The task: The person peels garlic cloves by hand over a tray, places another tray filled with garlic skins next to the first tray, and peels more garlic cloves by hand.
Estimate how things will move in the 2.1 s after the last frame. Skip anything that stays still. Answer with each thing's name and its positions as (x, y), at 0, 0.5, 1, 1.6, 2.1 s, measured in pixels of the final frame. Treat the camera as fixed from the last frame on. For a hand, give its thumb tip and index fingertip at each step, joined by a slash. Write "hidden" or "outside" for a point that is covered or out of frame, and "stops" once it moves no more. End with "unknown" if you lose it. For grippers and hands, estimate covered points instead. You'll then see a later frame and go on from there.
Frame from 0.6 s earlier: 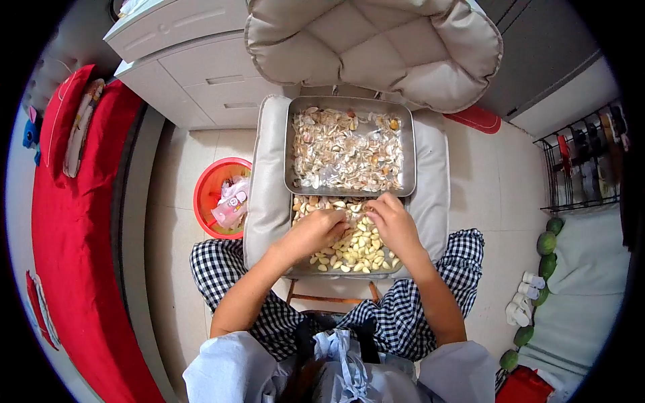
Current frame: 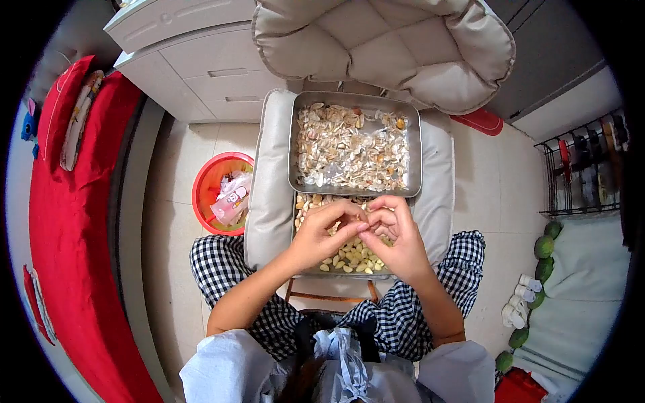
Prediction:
garlic clove: (364, 216) (353, 196) (358, 182) (370, 174) hidden
left hand: (360, 223)/(361, 211) (338, 186)/(345, 189) (352, 169)/(351, 184) (349, 151)/(354, 168) (347, 151)/(353, 138)
right hand: (361, 233)/(368, 205) (360, 199)/(362, 191) (365, 179)/(370, 183) (380, 160)/(367, 178) (380, 160)/(376, 160)

